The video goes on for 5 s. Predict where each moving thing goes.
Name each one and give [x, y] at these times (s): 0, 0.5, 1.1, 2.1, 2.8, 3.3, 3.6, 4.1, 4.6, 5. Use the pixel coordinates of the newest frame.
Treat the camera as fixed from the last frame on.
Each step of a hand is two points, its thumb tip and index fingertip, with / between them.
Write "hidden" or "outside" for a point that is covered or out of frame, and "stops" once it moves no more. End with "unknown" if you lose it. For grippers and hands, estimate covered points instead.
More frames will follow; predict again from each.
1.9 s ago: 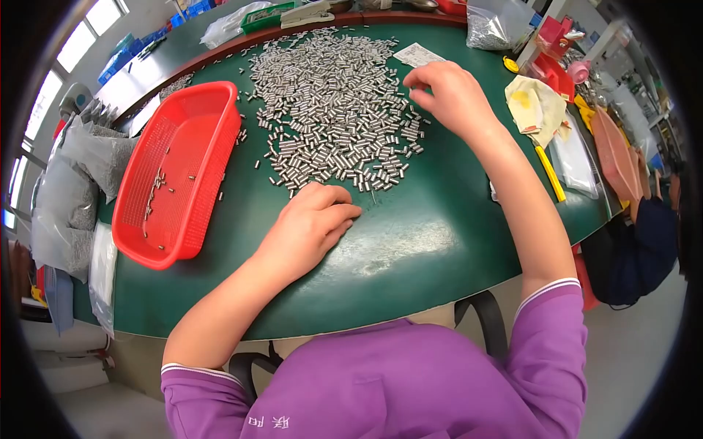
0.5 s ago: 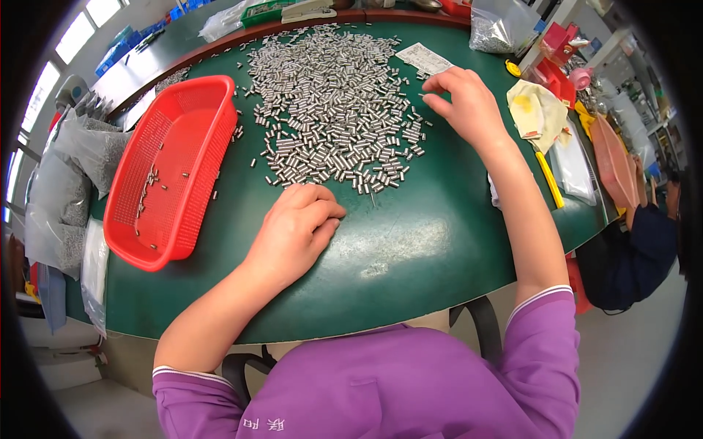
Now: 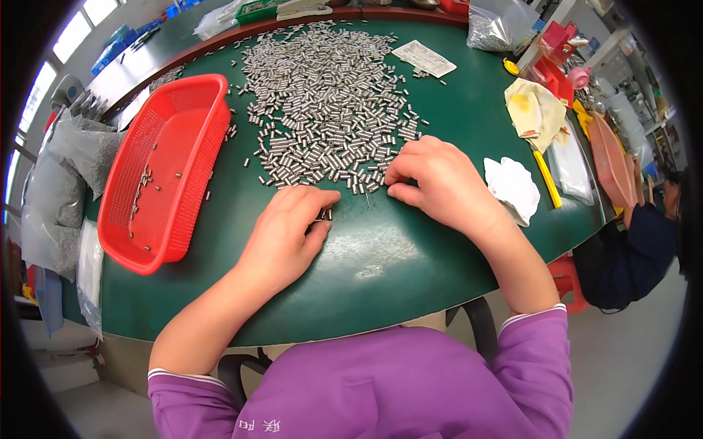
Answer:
left hand: [324, 224]/[333, 201] [309, 226]/[321, 173] [307, 215]/[322, 165] [301, 225]/[319, 172] [289, 221]/[310, 165] [298, 226]/[322, 195] [316, 229]/[324, 206] [317, 226]/[323, 213] [311, 229]/[318, 181] [301, 225]/[317, 169]
right hand: [397, 190]/[397, 182] [366, 209]/[372, 203] [353, 218]/[357, 213] [351, 216]/[352, 214] [373, 163]/[372, 151] [412, 73]/[414, 70] [418, 107]/[419, 101] [413, 172]/[412, 166] [343, 217]/[338, 211] [354, 203]/[346, 204]

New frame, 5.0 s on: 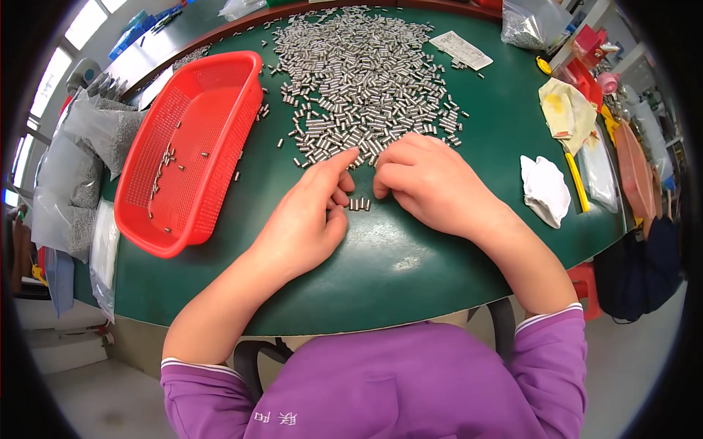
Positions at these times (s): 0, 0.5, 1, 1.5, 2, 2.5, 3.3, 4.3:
left hand: [336, 211]/[357, 153] [326, 203]/[350, 145] [331, 205]/[354, 147] [332, 205]/[355, 148] [354, 211]/[354, 148] [357, 227]/[363, 158] [359, 222]/[355, 161] [367, 222]/[375, 209]
right hand: [393, 191]/[385, 192] [401, 196]/[393, 200] [401, 199]/[395, 196] [388, 207]/[389, 196] [379, 208]/[379, 196] [383, 217]/[383, 201] [382, 216]/[383, 207] [394, 185]/[401, 178]

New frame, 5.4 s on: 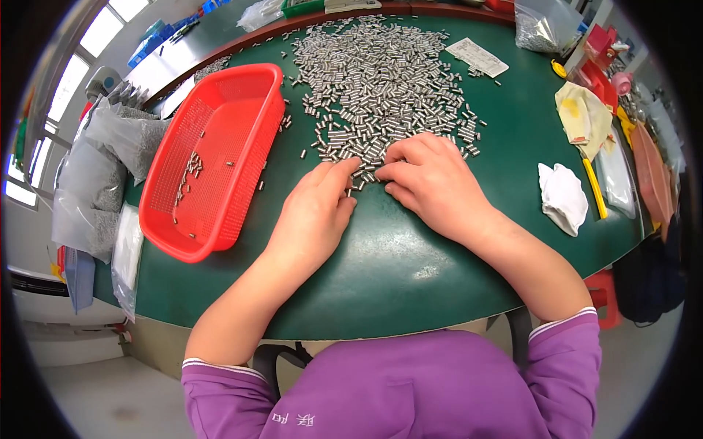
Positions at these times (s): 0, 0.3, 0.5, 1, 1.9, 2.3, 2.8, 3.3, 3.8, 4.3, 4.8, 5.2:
small bunch of metal sleeves: [361, 180] [364, 188] [369, 193] [371, 200] [374, 207] [369, 209] [371, 209] [373, 207] [373, 207] [373, 207] [374, 206] [373, 213]
small silver metal sleeve: hidden hidden hidden hidden [375, 208] [375, 208] [375, 208] [388, 186] hidden hidden hidden hidden
left hand: [346, 202]/[356, 162] [357, 205]/[366, 160] [357, 209]/[371, 164] [358, 212]/[371, 163] [335, 203]/[343, 144] [336, 206]/[344, 147] [339, 207]/[346, 148] [341, 206]/[350, 148] [346, 206]/[359, 151] [348, 209]/[352, 155] [365, 210]/[363, 157] [367, 218]/[370, 162]
right hand: [393, 190]/[384, 173] [390, 190]/[382, 176] [394, 196]/[386, 183] [388, 206]/[378, 189] [411, 202]/[397, 203] [408, 204]/[394, 205] [392, 217]/[386, 198] [399, 190]/[400, 177] [466, 74]/[468, 69] [436, 135]/[434, 126] [389, 208]/[391, 200] [388, 217]/[390, 204]

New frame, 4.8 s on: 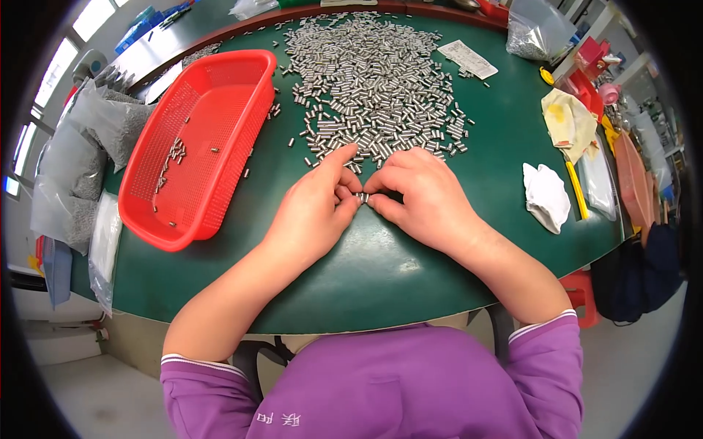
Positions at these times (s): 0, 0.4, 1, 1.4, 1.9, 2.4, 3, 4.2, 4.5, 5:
small bunch of metal sleeves: hidden hidden hidden hidden hidden [360, 174] [358, 184] [358, 186] [362, 191] [360, 192]
left hand: [352, 202]/[352, 149] [353, 210]/[359, 154] [356, 214]/[369, 189] [271, 136]/[268, 125] [310, 165]/[322, 145] [342, 184]/[364, 146] [344, 192]/[360, 143] [344, 192]/[357, 144] [340, 197]/[355, 150] [348, 203]/[360, 152]
right hand: [376, 200]/[378, 193] [375, 209]/[378, 196] [395, 181]/[396, 171] [401, 175]/[402, 166] [392, 176]/[388, 166] [377, 176]/[370, 168] [377, 187]/[374, 177] [378, 188]/[372, 179] [380, 195]/[374, 183] [377, 196]/[377, 187]

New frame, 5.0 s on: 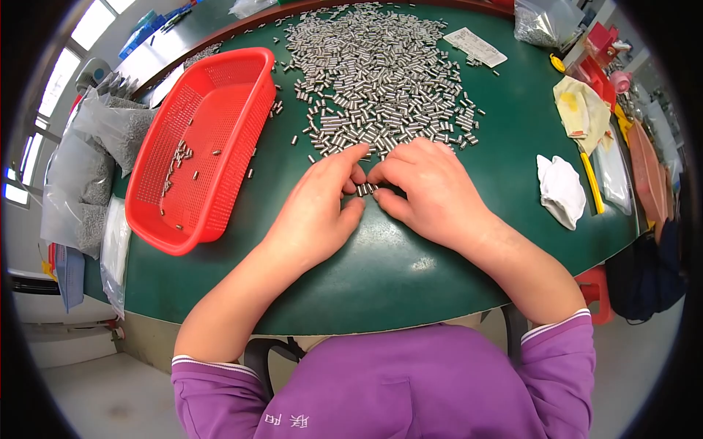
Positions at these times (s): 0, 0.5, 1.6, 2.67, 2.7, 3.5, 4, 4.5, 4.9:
small bunch of metal sleeves: [366, 190] [374, 190] [377, 207] [377, 207] [377, 207] [374, 210] [381, 215] stops
left hand: [355, 201]/[366, 148] [362, 200]/[372, 151] [338, 205]/[367, 152] [338, 205]/[370, 151] [340, 204]/[372, 150] [365, 216]/[372, 160] [368, 230]/[378, 163] [375, 232]/[386, 178] [371, 228]/[383, 169]
right hand: [385, 193]/[385, 184] [389, 201]/[390, 188] [405, 198]/[389, 188] [473, 79]/[473, 70] [477, 75]/[477, 66] [386, 212]/[389, 201] [394, 225]/[393, 207] [415, 187]/[409, 175] [407, 203]/[401, 189]

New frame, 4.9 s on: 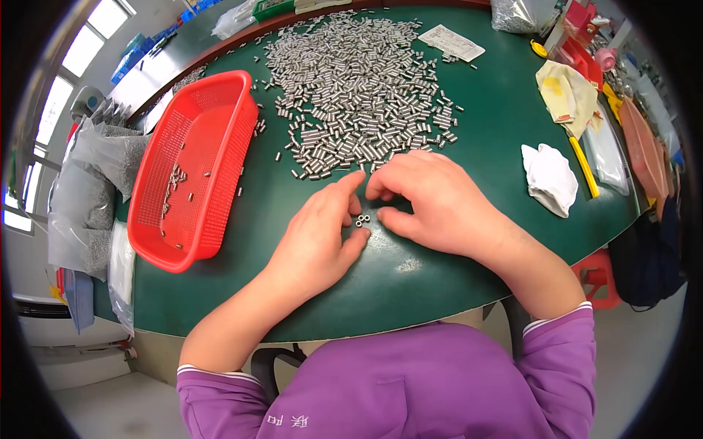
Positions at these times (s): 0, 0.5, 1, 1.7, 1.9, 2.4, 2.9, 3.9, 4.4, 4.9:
small bunch of metal sleeves: hidden hidden hidden hidden hidden hidden hidden [326, 191] [328, 191] [348, 202]
left hand: [358, 234]/[364, 176] [355, 235]/[352, 166] [354, 237]/[344, 163] [360, 230]/[369, 221] [347, 219]/[355, 210] [151, 148]/[146, 139] [289, 202]/[289, 182] [323, 198]/[323, 183] [318, 201]/[322, 172] [340, 208]/[349, 169]
right hand: [390, 207]/[382, 194] [381, 223]/[382, 216] [377, 221]/[368, 217] [482, 83]/[478, 71] [482, 80]/[476, 65] [443, 97]/[436, 86] [405, 185]/[402, 180] [371, 201]/[351, 194] [397, 154]/[393, 146] [372, 204]/[365, 189]

